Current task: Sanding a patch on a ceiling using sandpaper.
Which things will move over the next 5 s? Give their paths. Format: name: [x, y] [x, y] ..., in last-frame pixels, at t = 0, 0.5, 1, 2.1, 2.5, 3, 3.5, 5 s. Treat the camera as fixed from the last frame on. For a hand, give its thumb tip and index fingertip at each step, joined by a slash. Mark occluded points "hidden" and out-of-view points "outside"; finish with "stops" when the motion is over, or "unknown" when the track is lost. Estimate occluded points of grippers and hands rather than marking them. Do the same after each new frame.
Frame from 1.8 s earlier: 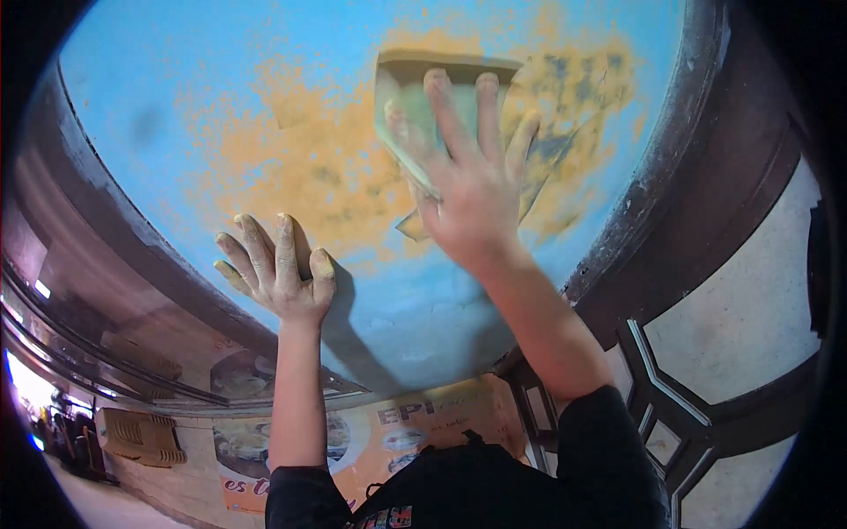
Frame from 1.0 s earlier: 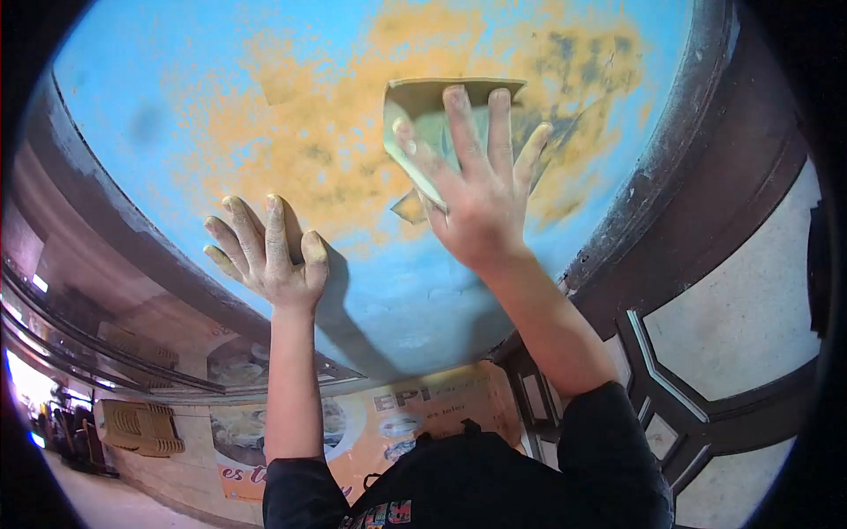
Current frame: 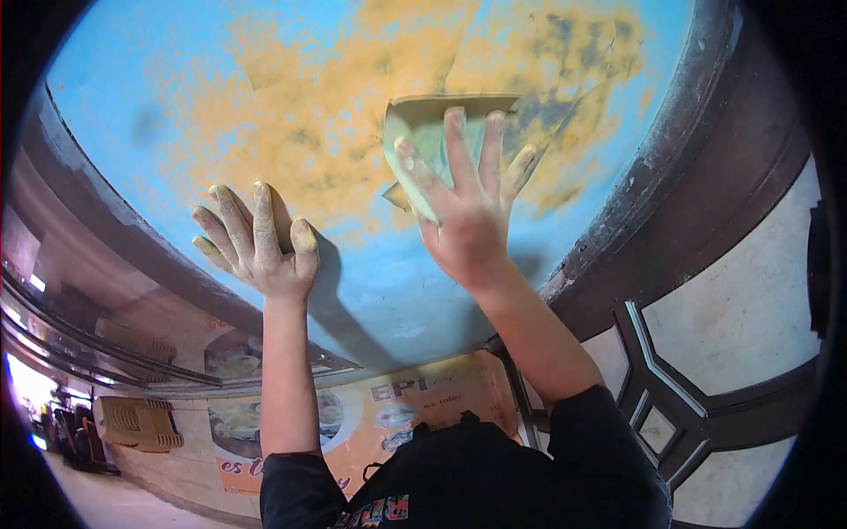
folded green sandpaper sheet: [443, 147] [436, 177] [425, 200] [416, 172] [406, 151] [461, 110] [469, 165] [513, 181]
right hand: [427, 196]/[395, 153] [416, 226]/[391, 181] [401, 238]/[379, 196] [389, 216]/[367, 167] [392, 201]/[359, 154] [422, 174]/[410, 122] [443, 205]/[429, 166] [495, 204]/[491, 162]

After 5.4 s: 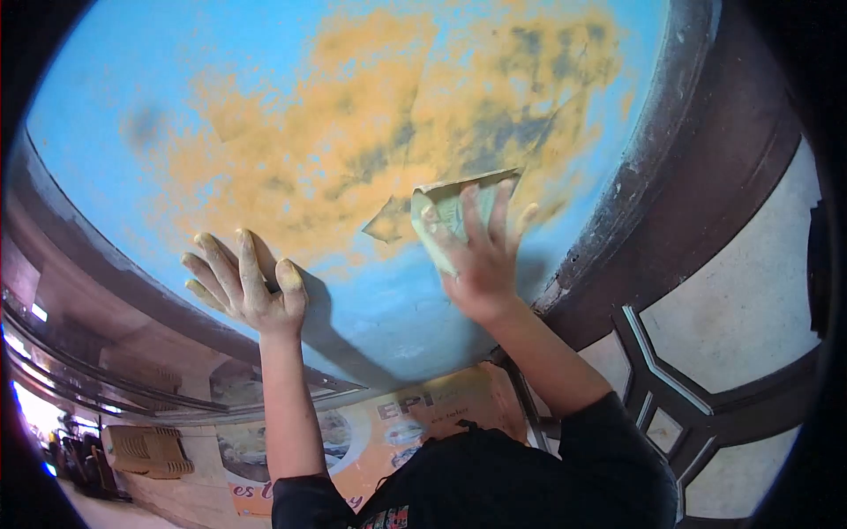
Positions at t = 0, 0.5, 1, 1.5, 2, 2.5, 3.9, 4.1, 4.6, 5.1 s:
folded green sandpaper sheet: [461, 213] [448, 170] [436, 192] [419, 189] [386, 188] [384, 199] [451, 107] [469, 31] [468, 99] [415, 34]
right hand: [443, 243]/[420, 204] [423, 223]/[404, 179] [416, 231]/[390, 190] [405, 244]/[373, 199] [381, 250]/[342, 203] [369, 243]/[334, 195] [439, 146]/[405, 95] [441, 95]/[413, 36] [444, 139]/[416, 90] [414, 111]/[367, 43]

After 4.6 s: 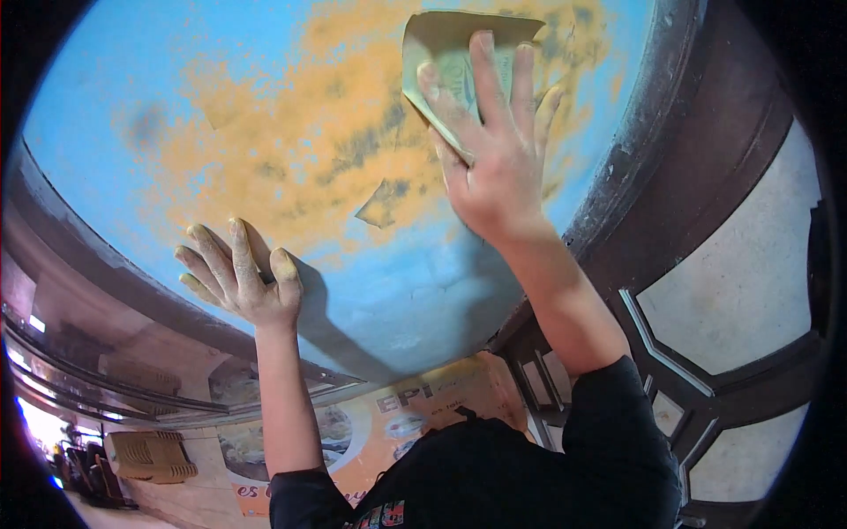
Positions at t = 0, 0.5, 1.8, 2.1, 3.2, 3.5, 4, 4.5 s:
folded green sandpaper sheet: [466, 75] [412, 13] [416, 116] [381, 142] [348, 166] [342, 166] [306, 135] [306, 126]
right hand: [443, 116]/[414, 67] [413, 89]/[365, 22] [390, 165]/[355, 117] [373, 193]/[328, 141] [344, 212]/[297, 168] [342, 221]/[289, 174] [319, 208]/[259, 159] [325, 208]/[267, 159]

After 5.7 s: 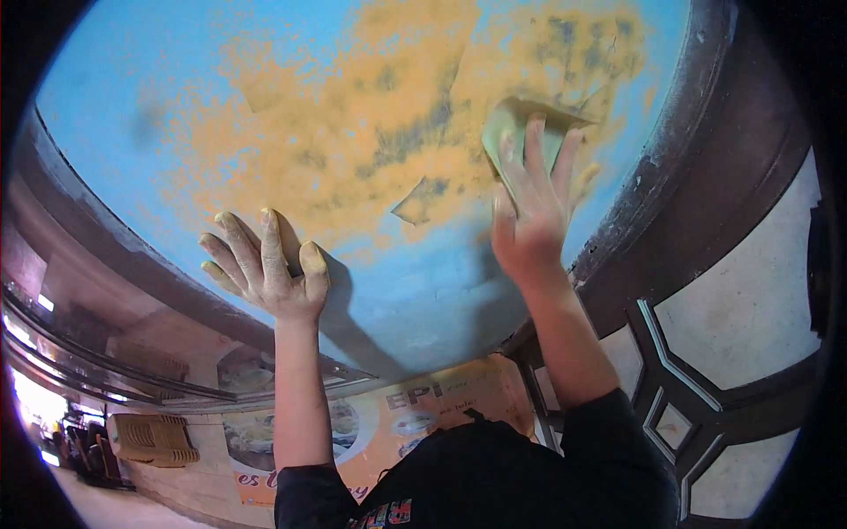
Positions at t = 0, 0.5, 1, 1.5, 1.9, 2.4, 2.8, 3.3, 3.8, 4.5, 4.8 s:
folded green sandpaper sheet: [529, 144] [541, 207] [592, 163] [602, 68] [586, 70] [586, 110] [591, 77] [587, 92] [573, 83] [552, 71] [551, 71]
right hand: [513, 180]/[503, 134] [519, 221]/[526, 182] [575, 189]/[581, 149] [569, 122]/[572, 69] [555, 127]/[553, 76] [555, 141]/[557, 96] [555, 124]/[554, 76] [550, 137]/[551, 90] unknown

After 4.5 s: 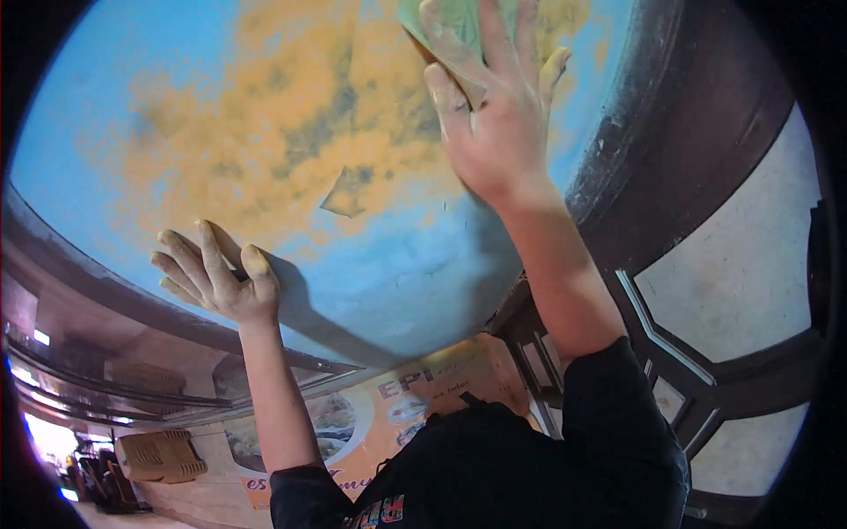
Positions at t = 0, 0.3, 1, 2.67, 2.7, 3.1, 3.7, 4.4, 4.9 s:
folded green sandpaper sheet: [463, 30] [458, 29] [400, 32] [552, 21] [554, 24] [579, 12] [566, 108] [551, 168] [550, 111]
right hand: [447, 84]/[423, 34] [422, 84]/[403, 38] [390, 88]/[357, 41] [517, 79]/[512, 28] [519, 82]/[517, 31] [554, 64]/[552, 16] [543, 134]/[542, 90] [535, 196]/[535, 154] [524, 153]/[524, 111]

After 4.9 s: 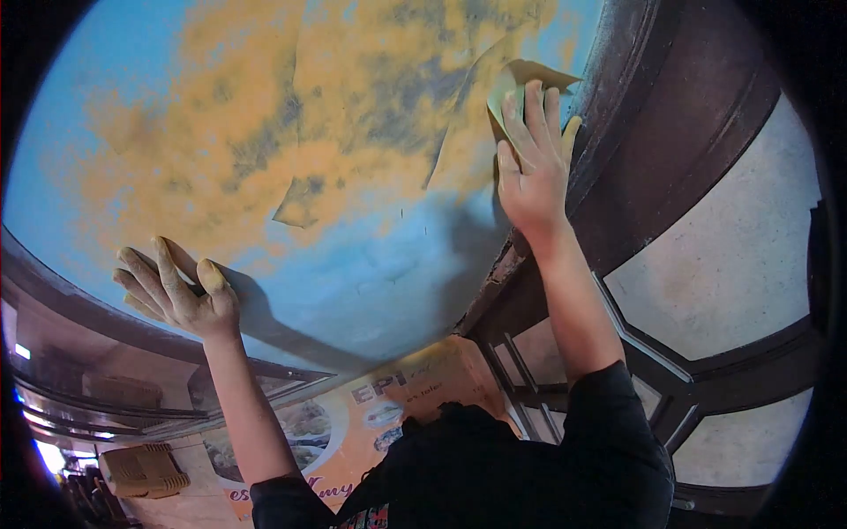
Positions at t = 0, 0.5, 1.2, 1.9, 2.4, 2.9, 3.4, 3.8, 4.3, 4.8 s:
folded green sandpaper sheet: [528, 106] [517, 153] [502, 153] [499, 174] [519, 131] [507, 147] [486, 156] [497, 126] [491, 100] [436, 188]
right hand: [499, 150]/[500, 105] [500, 179]/[500, 137] [476, 183]/[479, 139] [479, 194]/[476, 156] [493, 170]/[492, 128] [491, 174]/[489, 133] [466, 183]/[465, 142] [477, 160]/[471, 114] [452, 166]/[446, 119] [408, 216]/[406, 174]

